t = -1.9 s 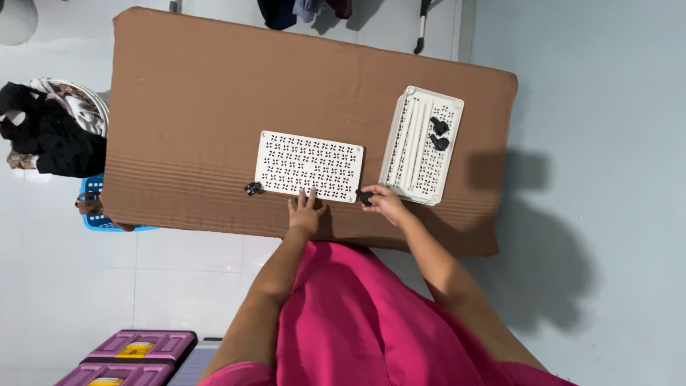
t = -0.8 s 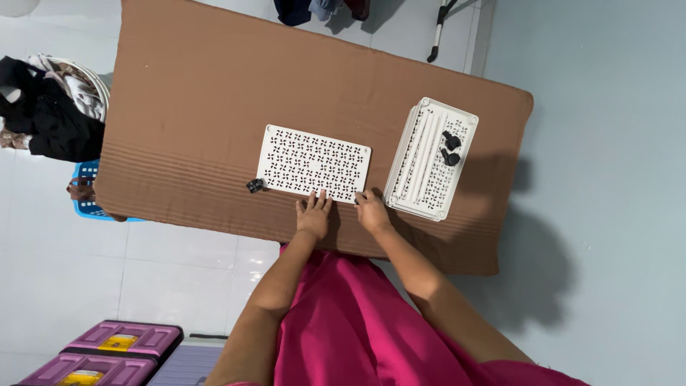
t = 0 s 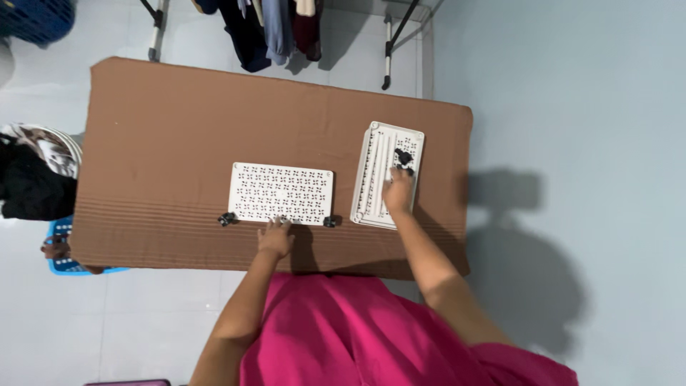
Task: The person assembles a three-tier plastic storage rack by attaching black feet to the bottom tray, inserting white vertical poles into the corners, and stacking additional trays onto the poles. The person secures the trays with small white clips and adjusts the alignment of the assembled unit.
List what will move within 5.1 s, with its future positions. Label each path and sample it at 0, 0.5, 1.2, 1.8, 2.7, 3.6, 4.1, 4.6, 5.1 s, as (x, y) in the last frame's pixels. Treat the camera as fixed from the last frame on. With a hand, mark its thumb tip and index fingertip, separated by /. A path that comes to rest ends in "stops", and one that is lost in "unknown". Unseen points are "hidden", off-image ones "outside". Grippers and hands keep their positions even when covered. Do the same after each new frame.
black caster wheel: (406, 170) (407, 173) (338, 171) stops
black caster wheel: (403, 157) (403, 157) (403, 157) (403, 157) (403, 157) (365, 171) (333, 182) (275, 201) (254, 170)
left hand: (293, 237)/(289, 220) (299, 243)/(292, 229) (284, 223)/(284, 206) (272, 231)/(275, 211) (280, 230)/(277, 213) (348, 200)/(339, 185) (322, 190)/(321, 182) (281, 202)/(270, 194) (221, 191)/(227, 193)
right hand: (387, 181)/(390, 167) (403, 182)/(409, 169) (330, 172)/(330, 166) (326, 176)/(329, 168) (374, 162)/(376, 152) (373, 178)/(369, 174) (349, 179)/(347, 177) (283, 209)/(271, 196) (241, 173)/(245, 161)

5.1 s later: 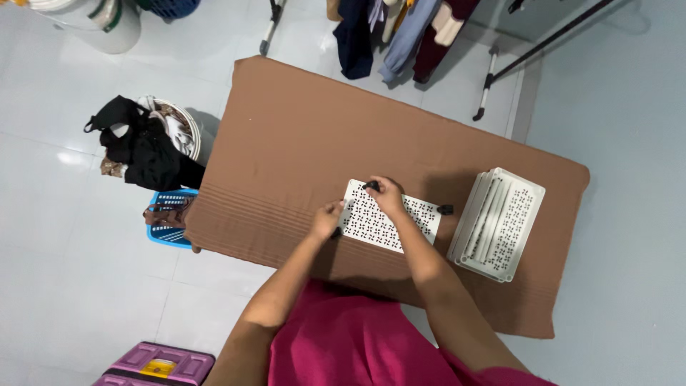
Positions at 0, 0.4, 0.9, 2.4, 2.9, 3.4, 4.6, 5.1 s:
black caster wheel: (336, 233) (336, 233) (336, 233) (336, 233) (336, 233) (335, 233) (338, 185) (345, 173)
black caster wheel: (445, 209) (445, 209) (445, 209) (445, 209) (445, 209) (444, 207) (442, 242) hidden
black caster wheel: (372, 186) (358, 182) (353, 185) (362, 174) (356, 178) (349, 182) (331, 221) hidden
left hand: (343, 201)/(343, 203) (333, 206)/(334, 211) (333, 208)/(335, 212) (352, 181)/(364, 171) (349, 178)/(350, 174) (346, 166)/(347, 184) (338, 191)/(339, 196) (342, 197)/(339, 193)
right hand: (365, 188)/(370, 176) (352, 183)/(357, 174) (350, 190)/(351, 178) (449, 212)/(455, 200) (437, 207)/(447, 199) (455, 197)/(438, 208) (445, 209)/(443, 214) (431, 224)/(433, 223)

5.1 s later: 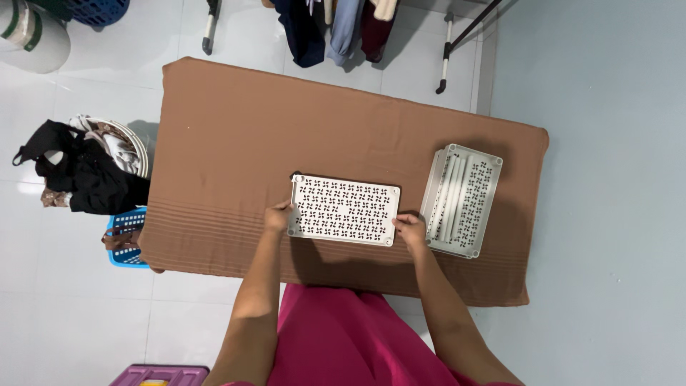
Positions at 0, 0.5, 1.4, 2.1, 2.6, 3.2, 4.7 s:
white perforated plastic tray: (344, 210) (342, 213) (350, 218) (357, 225) (288, 228) (276, 238) (271, 243)
black caster wheel: (295, 175) (295, 177) (299, 182) (304, 194) (304, 194) (304, 199) (324, 199)
black caster wheel: hidden hidden hidden hidden (356, 236) (343, 246) (327, 252)
left hand: (296, 199)/(294, 196) (295, 193)/(293, 187) (296, 196)/(309, 199) (317, 212)/(319, 211) (233, 208)/(232, 201) (221, 220)/(220, 208) (313, 201)/(318, 194)
right hand: (390, 215)/(392, 214) (389, 214)/(392, 213) (394, 214)/(393, 210) (398, 223)/(398, 218) (347, 258)/(341, 245) (309, 214)/(298, 186) (337, 200)/(331, 191)

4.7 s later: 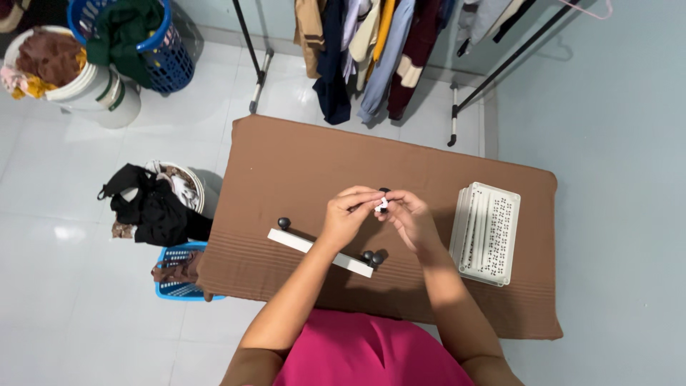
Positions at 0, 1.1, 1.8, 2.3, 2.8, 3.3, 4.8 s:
white perforated plastic tray: (319, 253) (319, 253) (319, 253) (319, 253) (319, 253) (323, 247) (373, 232)
black caster wheel: (383, 200) (454, 236) (393, 239) (342, 230) (340, 228) (347, 225) (382, 233)
black caster wheel: (376, 258) (376, 258) (376, 258) (376, 258) (376, 258) (376, 253) (402, 290)
black caster wheel: (284, 223) (284, 223) (284, 223) (284, 223) (284, 223) (275, 220) (383, 170)
left hand: (375, 201)/(380, 194) (448, 252)/(444, 245) (372, 245)/(368, 234) (323, 236)/(322, 227) (306, 214)/(310, 209) (278, 209)/(284, 217) (340, 217)/(361, 220)
right hand: (391, 204)/(386, 197) (448, 238)/(445, 215) (395, 248)/(390, 224) (340, 239)/(338, 217) (326, 230)/(325, 220) (335, 227)/(332, 220) (368, 244)/(367, 233)

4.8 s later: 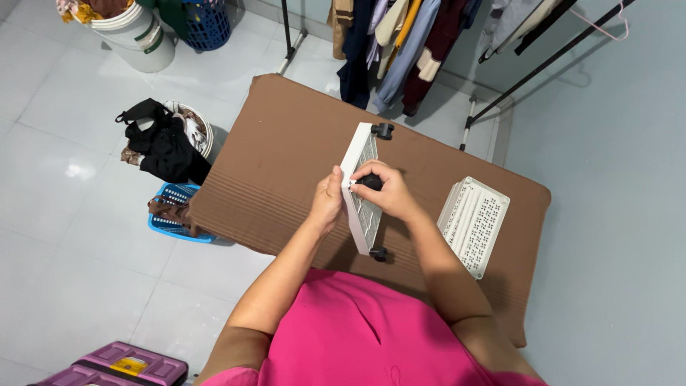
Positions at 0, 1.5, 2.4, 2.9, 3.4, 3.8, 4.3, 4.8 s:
white perforated plastic tray: (362, 193) (361, 199) (386, 194) (367, 173) (386, 180) (391, 198) (406, 167) (356, 176)
black caster wheel: (370, 182) (392, 202) (404, 223) (411, 204) (430, 222) (418, 215) (408, 212) (406, 217)
black caster wheel: (378, 254) (350, 270) (353, 270) (356, 276) (358, 282) (361, 287) hidden hidden
black caster wheel: hidden (364, 221) hidden hidden hidden (380, 237) hidden hidden
black caster wheel: (383, 131) (398, 141) (427, 148) (407, 119) (419, 132) (435, 155) (451, 138) hidden
left hand: (335, 168)/(353, 178) (360, 172)/(371, 189) (374, 180)/(387, 186) (369, 180)/(378, 201) (388, 197)/(394, 209) (385, 172)/(386, 191) (390, 177)/(393, 189) (380, 222)/(370, 192)
right hand: (355, 190)/(356, 180) (373, 194)/(380, 191) (408, 200)/(398, 207) (403, 211)/(404, 198) (419, 209)/(422, 211) (398, 203)/(419, 196) (441, 161)/(428, 162) (397, 186)/(396, 177)

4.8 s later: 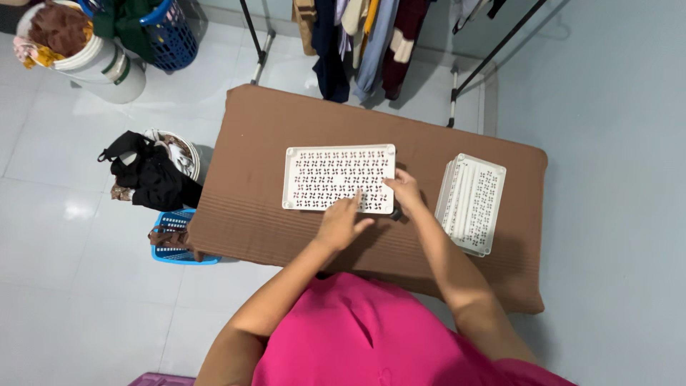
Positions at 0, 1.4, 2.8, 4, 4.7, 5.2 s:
white perforated plastic tray: (340, 179) (342, 215) (338, 215) (342, 210) stops
black caster wheel: (397, 212) hidden hidden (384, 243) stops
white plastic pole: hidden hidden hidden (474, 196) (426, 195) (390, 189)
left hand: (371, 222)/(357, 192) (295, 215)/(296, 212) (301, 216)/(293, 200) (383, 229)/(380, 217) (387, 196)/(386, 184) (330, 204)/(336, 208)
right hand: (384, 180)/(383, 171) (383, 211)/(387, 211) (401, 223)/(408, 218) (470, 222)/(467, 223) (470, 198)/(460, 196) (415, 186)/(415, 179)

